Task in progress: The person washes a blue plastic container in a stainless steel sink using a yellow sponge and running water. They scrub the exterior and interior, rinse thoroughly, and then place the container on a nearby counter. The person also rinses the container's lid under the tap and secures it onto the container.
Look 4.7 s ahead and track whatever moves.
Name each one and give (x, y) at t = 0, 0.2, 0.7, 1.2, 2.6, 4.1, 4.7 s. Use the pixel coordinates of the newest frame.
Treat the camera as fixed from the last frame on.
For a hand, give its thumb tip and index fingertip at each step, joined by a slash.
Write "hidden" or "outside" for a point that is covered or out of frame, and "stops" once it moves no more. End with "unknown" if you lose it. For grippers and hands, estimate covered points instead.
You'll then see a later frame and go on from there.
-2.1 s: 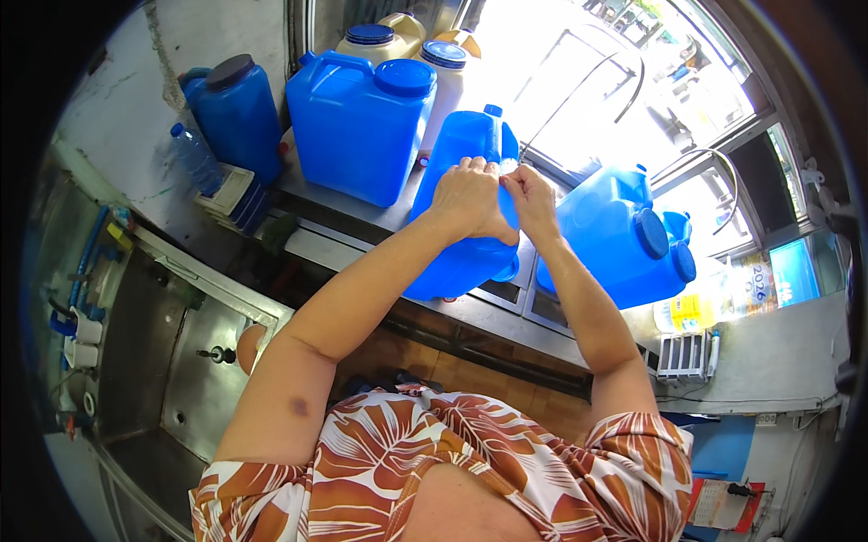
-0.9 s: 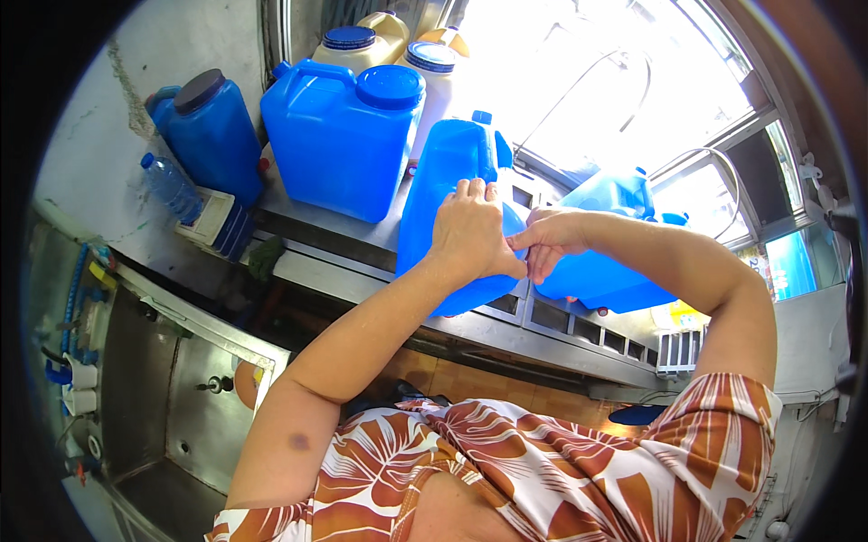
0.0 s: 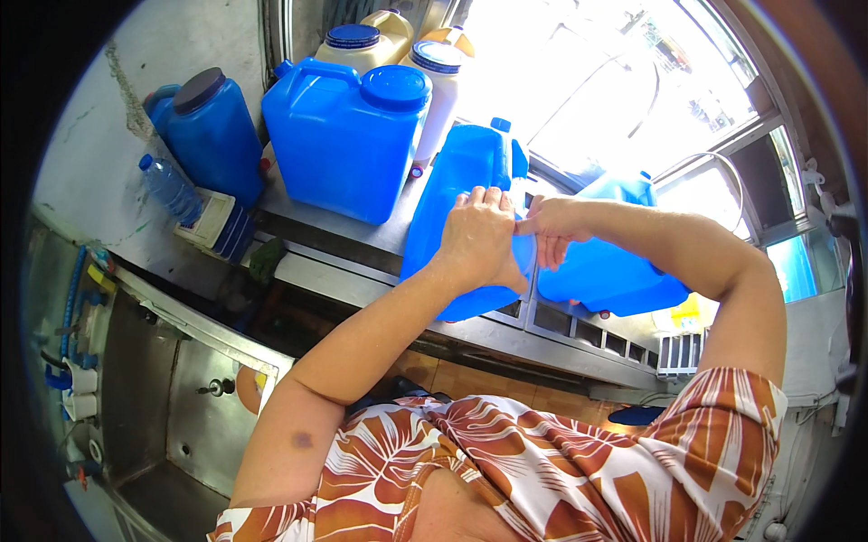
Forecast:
round translucent inner lid: (507, 244) (510, 244) (508, 237) (512, 247) (486, 226) stops
left hand: (515, 276)/(501, 201) (517, 275)/(504, 204) (514, 272)/(503, 199) (518, 283)/(508, 207) (508, 292)/(490, 248) (510, 286)/(488, 247) (502, 264)/(468, 222)
right hand: (507, 229)/(535, 255) (511, 229)/(537, 254) (504, 220)/(528, 250) (506, 241)/(533, 258) (475, 183)/(505, 185) (419, 140)/(399, 114) (478, 205)/(510, 219)

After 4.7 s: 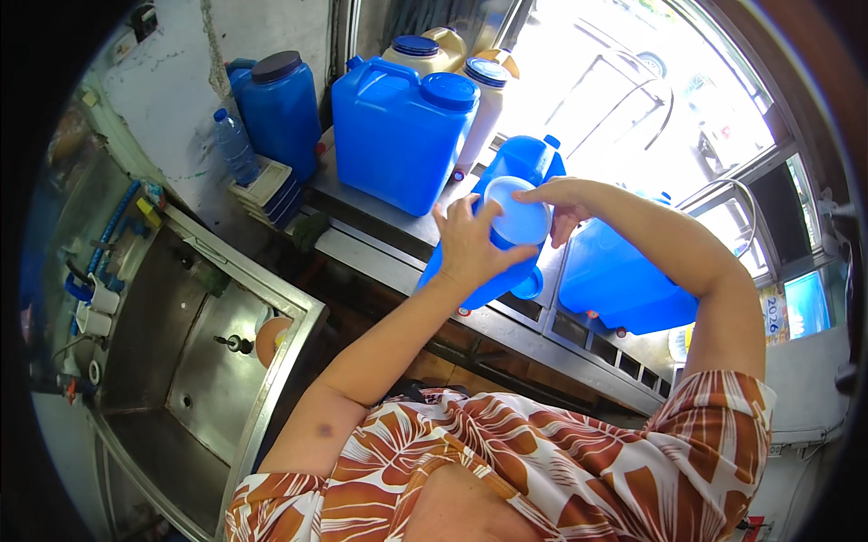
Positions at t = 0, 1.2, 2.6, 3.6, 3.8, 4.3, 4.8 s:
round translucent inner lid: (515, 211) (518, 219) (521, 230) (517, 210) (519, 204) (529, 201) (521, 204)
left hand: (526, 245)/(500, 205) (502, 208)/(489, 181) (503, 214)/(505, 197) (518, 254)/(484, 163) (518, 249)/(486, 160) (518, 246)/(486, 158) (534, 248)/(501, 155)
right hand: (510, 193)/(538, 216) (507, 200)/(521, 220) (512, 203)/(523, 226) (542, 191)/(544, 188) (543, 185)/(545, 181) (547, 172)/(545, 170) (536, 185)/(533, 182)

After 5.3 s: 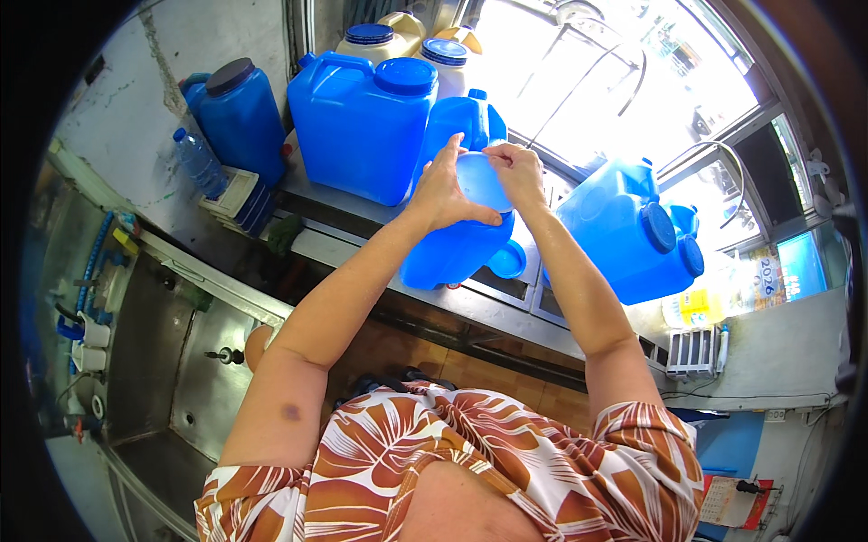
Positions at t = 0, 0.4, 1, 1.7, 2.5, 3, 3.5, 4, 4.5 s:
left hand: (496, 223)/(459, 136) (496, 225)/(462, 139) (487, 211)/(468, 154) (493, 206)/(471, 146) (494, 216)/(474, 159) (491, 217)/(475, 154) (487, 214)/(473, 158) (489, 208)/(474, 147) (489, 199)/(481, 148)
right hand: (492, 160)/(488, 155) (492, 160)/(488, 154) (486, 157)/(482, 155) (491, 191)/(507, 215) (483, 206)/(510, 220) (483, 198)/(505, 212) (483, 207)/(491, 220) (490, 201)/(503, 213) (460, 150)/(459, 127)

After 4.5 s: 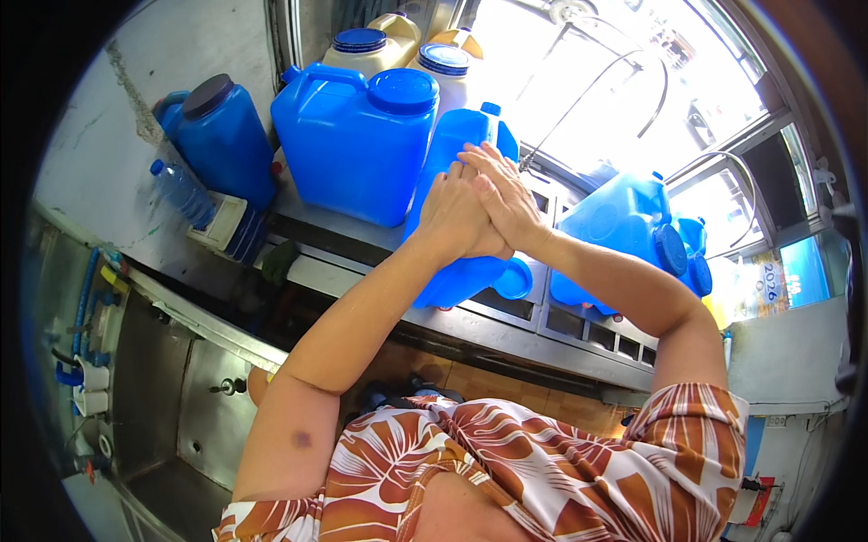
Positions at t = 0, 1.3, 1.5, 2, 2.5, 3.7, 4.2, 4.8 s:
round translucent inner lid: hidden hidden hidden (476, 185) hidden (499, 196) (539, 226) (550, 236)
left hand: (502, 234)/(491, 176) (492, 220)/(493, 162) (496, 248)/(495, 176) (488, 220)/(450, 129) (484, 222)/(456, 132) (497, 249)/(481, 179) (542, 280)/(559, 247) (550, 283)/(566, 248)
right hand: (471, 183)/(467, 153) (464, 158)/(464, 145) (471, 179)/(472, 162) (489, 140)/(465, 139) (450, 153)/(459, 147) (536, 176)/(533, 174) (561, 211)/(560, 202) (565, 244)/(560, 249)

